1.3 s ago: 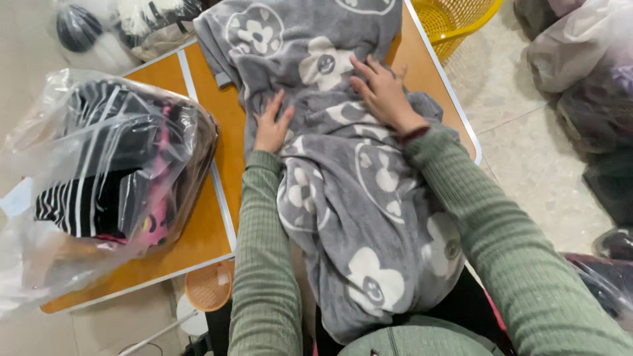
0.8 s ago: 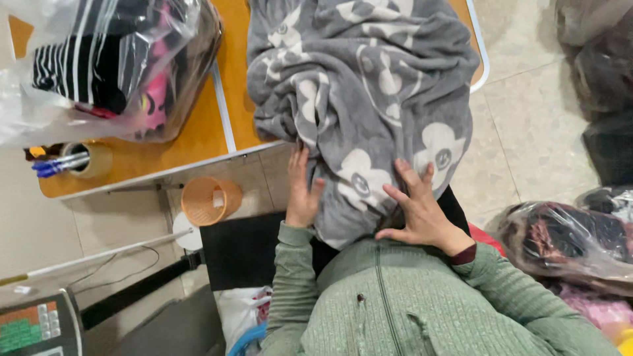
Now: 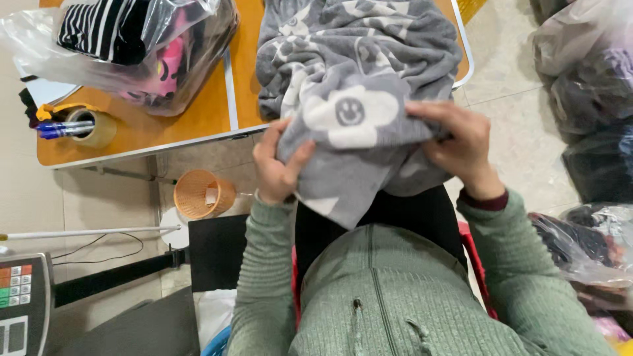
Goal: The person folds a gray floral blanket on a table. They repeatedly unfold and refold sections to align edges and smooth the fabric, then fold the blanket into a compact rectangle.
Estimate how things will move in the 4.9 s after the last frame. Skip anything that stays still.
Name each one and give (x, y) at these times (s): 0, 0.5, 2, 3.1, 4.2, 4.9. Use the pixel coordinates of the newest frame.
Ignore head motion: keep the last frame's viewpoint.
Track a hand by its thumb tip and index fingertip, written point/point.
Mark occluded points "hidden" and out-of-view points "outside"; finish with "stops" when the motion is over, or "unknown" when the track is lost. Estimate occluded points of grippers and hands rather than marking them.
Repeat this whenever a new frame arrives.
gray floral fleece blanket: (358, 99) (362, 69) (360, 84) (361, 83) (352, 75) (379, 40)
left hand: (308, 144)/(296, 124) (319, 138)/(296, 118) (296, 171)/(296, 165) (354, 193)/(347, 182) (354, 140)/(322, 79) (355, 17)/outside
right hand: (430, 131)/(417, 107) (385, 158)/(411, 105) (371, 207)/(355, 164) (404, 161)/(400, 157) (437, 125)/(434, 110) (473, 60)/(522, 12)

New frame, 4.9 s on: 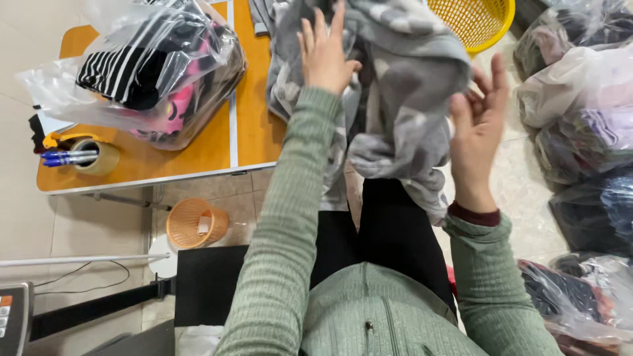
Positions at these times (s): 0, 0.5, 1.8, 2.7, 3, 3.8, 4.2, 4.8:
gray floral fleece blanket: (374, 84) (363, 85) (374, 133) (370, 133) (367, 131) (369, 127) (366, 135) (372, 138)
left hand: (353, 64)/(336, 11) (317, 176)/(306, 166) (373, 217)/(355, 172) (368, 229)/(353, 179) (363, 221)/(366, 203) (330, 221)/(328, 212) (343, 256)/(349, 254) (363, 228)/(356, 222)
right hand: (455, 105)/(495, 67) (413, 170)/(433, 147) (418, 200)/(378, 201) (403, 200)/(402, 186) (388, 206)/(389, 200) (410, 225)/(401, 199) (438, 200)/(422, 198) (382, 228)/(374, 219)

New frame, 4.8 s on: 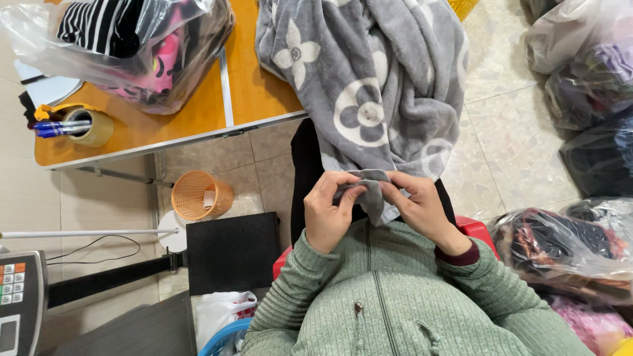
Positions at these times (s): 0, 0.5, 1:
gray floral fleece blanket: (368, 87) (373, 91) (371, 105)
left hand: (362, 184)/(353, 178) (363, 195)/(346, 163) (285, 214)/(281, 206)
right hand: (382, 186)/(373, 177) (368, 204)/(365, 189) (374, 213)/(357, 181)

